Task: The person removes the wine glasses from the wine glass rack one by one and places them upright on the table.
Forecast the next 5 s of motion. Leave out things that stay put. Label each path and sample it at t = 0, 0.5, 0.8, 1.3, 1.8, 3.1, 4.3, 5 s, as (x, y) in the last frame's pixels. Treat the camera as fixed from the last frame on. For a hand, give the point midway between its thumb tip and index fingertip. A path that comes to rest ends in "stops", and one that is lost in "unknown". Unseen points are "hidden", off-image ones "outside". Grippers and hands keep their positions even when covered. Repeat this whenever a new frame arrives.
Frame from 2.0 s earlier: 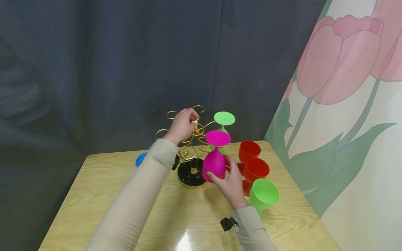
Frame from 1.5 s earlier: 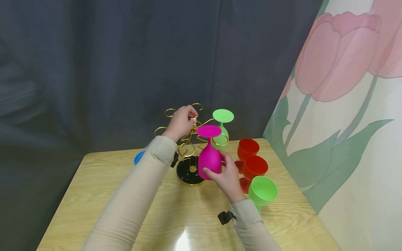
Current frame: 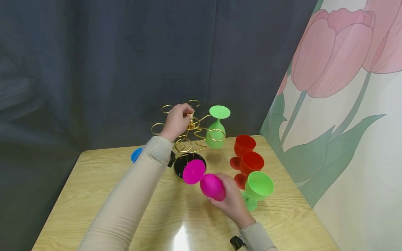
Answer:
magenta plastic wine glass: (207, 183) (205, 185) (206, 185) (207, 185) (209, 186) (204, 188) (192, 186) (171, 176)
left hand: (196, 114) (197, 112) (195, 122) (209, 166) (209, 183) (198, 188) (182, 188) (166, 183)
right hand: (216, 187) (216, 188) (219, 186) (218, 185) (219, 187) (213, 189) (219, 170) (231, 138)

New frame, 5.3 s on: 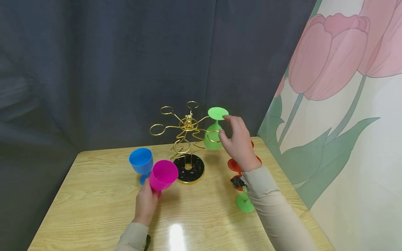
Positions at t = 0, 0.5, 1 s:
magenta plastic wine glass: (161, 178) (151, 182) hidden
right hand: (226, 124) (206, 117) unknown

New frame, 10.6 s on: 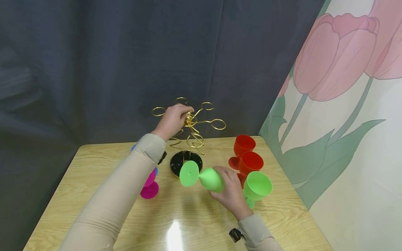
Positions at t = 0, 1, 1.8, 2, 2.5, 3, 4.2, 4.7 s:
green plastic wine glass: (206, 178) (204, 183) (207, 183) (208, 183) (207, 184) (206, 185) (196, 196) (182, 199)
left hand: (195, 112) (197, 131) (209, 179) (205, 179) (200, 185) (199, 184) (187, 194) (174, 201)
right hand: (216, 180) (216, 182) (217, 183) (217, 184) (215, 184) (213, 186) (206, 188) (216, 176)

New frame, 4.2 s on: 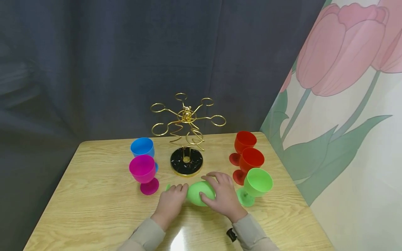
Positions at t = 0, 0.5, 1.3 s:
green plastic wine glass: (195, 193) (182, 196) hidden
left hand: (186, 191) (174, 198) unknown
right hand: (206, 185) (216, 173) unknown

